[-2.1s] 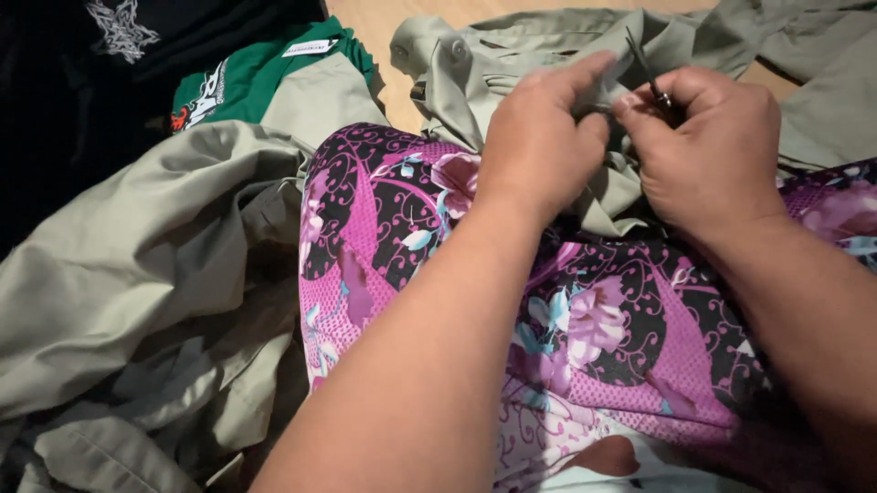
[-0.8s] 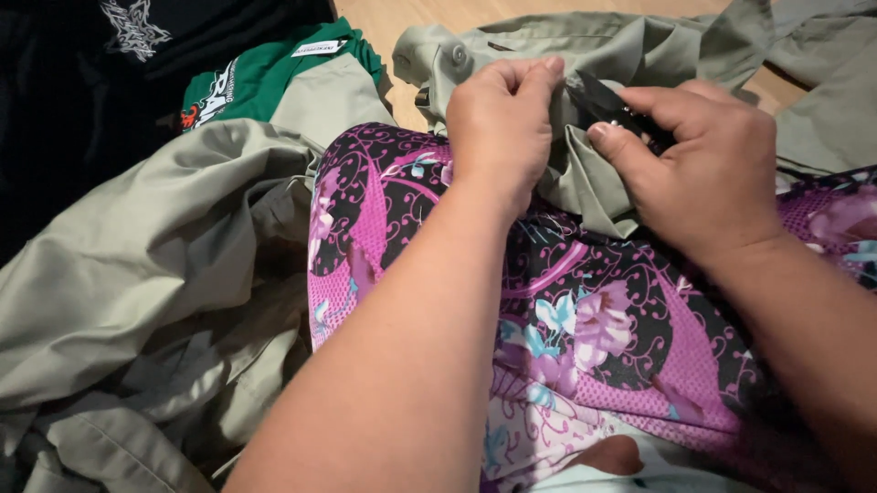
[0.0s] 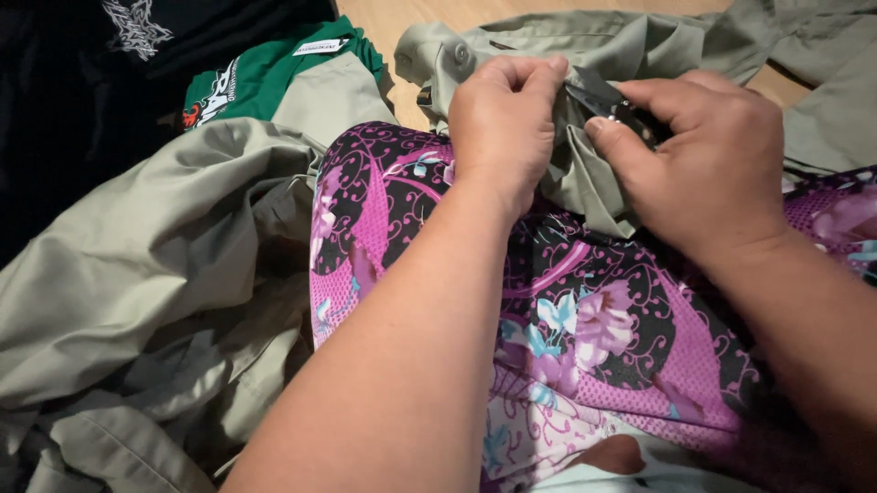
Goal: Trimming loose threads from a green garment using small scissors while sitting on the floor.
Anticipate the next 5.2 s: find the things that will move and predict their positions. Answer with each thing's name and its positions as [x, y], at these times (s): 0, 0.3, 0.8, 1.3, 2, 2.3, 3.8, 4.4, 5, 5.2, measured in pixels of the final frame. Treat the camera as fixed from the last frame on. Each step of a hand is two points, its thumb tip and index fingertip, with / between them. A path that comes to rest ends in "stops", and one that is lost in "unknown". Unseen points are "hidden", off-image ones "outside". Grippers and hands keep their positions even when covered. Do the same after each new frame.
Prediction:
small black thread snips: [621, 110] [619, 115] hidden hidden [811, 81] [797, 90] [843, 78] [804, 92] [815, 96] [816, 98]
sage green buttoned garment: [581, 116] [580, 114] [607, 121] [602, 117] [653, 134] [619, 73] [644, 122] [625, 111] [612, 102] [646, 122]
left hand: [560, 60]/[559, 79] [561, 61]/[560, 80] [532, 119]/[533, 99] [482, 75]/[451, 39] [686, 82]/[646, 62] [694, 75]/[679, 82] [635, 124]/[654, 95] [555, 84]/[556, 58] [692, 175]/[688, 167] [634, 98]/[625, 113]
right hand: [598, 121]/[616, 83] [599, 122]/[615, 92] [764, 92]/[764, 122] [706, 151]/[739, 145] [695, 131]/[762, 103] [685, 146]/[748, 118] [733, 99]/[791, 105] [718, 113]/[759, 116] [699, 141]/[766, 122] [713, 136]/[773, 116]

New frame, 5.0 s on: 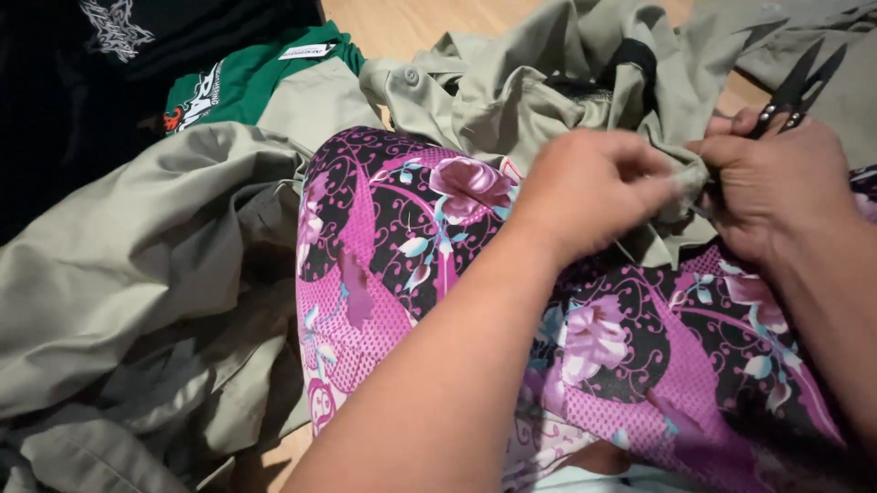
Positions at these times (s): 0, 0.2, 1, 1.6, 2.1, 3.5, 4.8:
small black thread snips: [787, 107] [788, 109] [765, 120] [740, 128] [781, 102] [720, 122] [710, 103]
sage green buttoned garment: [596, 110] [629, 129] [639, 147] [612, 94] [610, 99] [602, 99] [596, 132]
left hand: [673, 182]/[669, 174] [617, 107]/[608, 121] [652, 97]/[581, 33] [647, 148]/[641, 161] [676, 159]/[662, 153] [657, 144]/[659, 151] [579, 89]/[553, 74]
right hand: [679, 149]/[742, 131] [693, 144]/[749, 125] [679, 155]/[719, 142] [660, 142]/[695, 154] [685, 121]/[730, 129] [664, 140]/[689, 151] [625, 112]/[629, 124]

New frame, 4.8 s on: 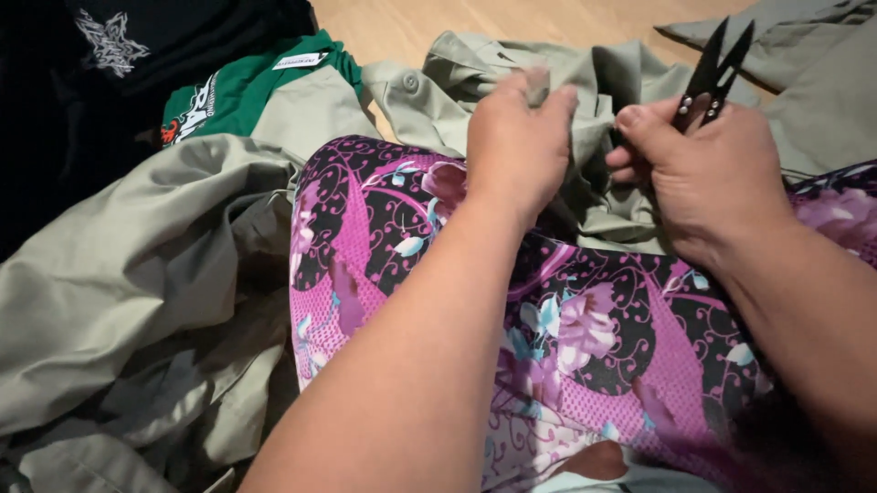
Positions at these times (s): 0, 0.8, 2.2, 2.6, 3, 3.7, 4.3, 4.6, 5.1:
small black thread snips: [703, 99] [626, 124] [610, 121] [610, 126] [615, 119] [619, 132] [608, 119] [613, 129] [641, 113]
left hand: [571, 87]/[545, 73] [583, 108]/[575, 97] [583, 121]/[591, 105] [577, 130]/[591, 115] [591, 120]/[595, 110] [582, 126]/[589, 116] [586, 121]/[592, 101] [588, 126]/[595, 110] [584, 115]/[585, 109]
right hand: [617, 110]/[622, 122] [612, 139]/[610, 134] [615, 139]/[610, 148] [616, 145]/[612, 153] [620, 136]/[609, 164] [622, 156]/[614, 170] [612, 143]/[609, 156] [618, 153]/[615, 158] [640, 127]/[627, 149]

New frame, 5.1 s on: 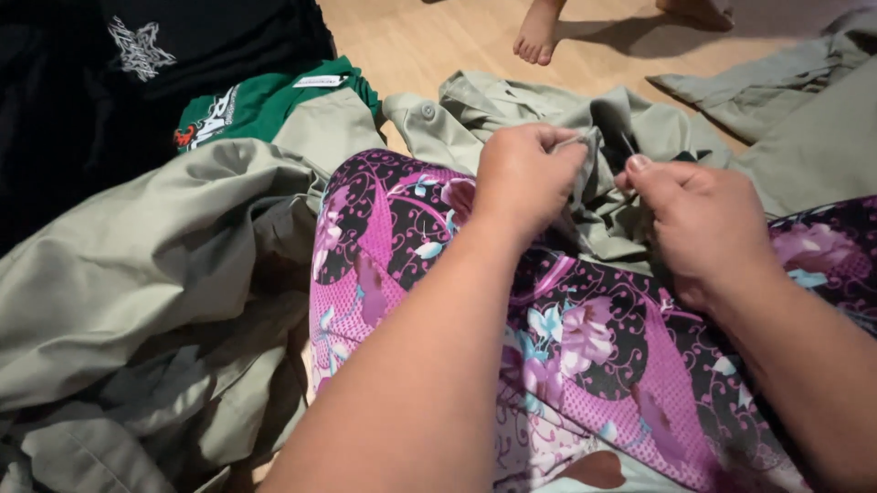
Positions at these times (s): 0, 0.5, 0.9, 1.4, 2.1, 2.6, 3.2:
small black thread snips: [632, 149] [597, 146] [594, 140] [589, 141] [674, 152] [668, 167] [701, 158]
sage green buttoned garment: [596, 164] [578, 162] [574, 164] [574, 162] [592, 161] [598, 160] [614, 162]
left hand: [582, 148]/[582, 144] [572, 130]/[577, 141] [567, 139]/[561, 149] [571, 141]/[581, 151] [575, 121]/[567, 114] [580, 129]/[562, 128] [632, 247]/[604, 99]
right hand: [631, 162]/[619, 180] [598, 164]/[587, 177] [594, 153]/[598, 167] [588, 158]/[598, 166] [635, 161]/[635, 165] [632, 172]/[633, 183] [643, 195]/[646, 166]

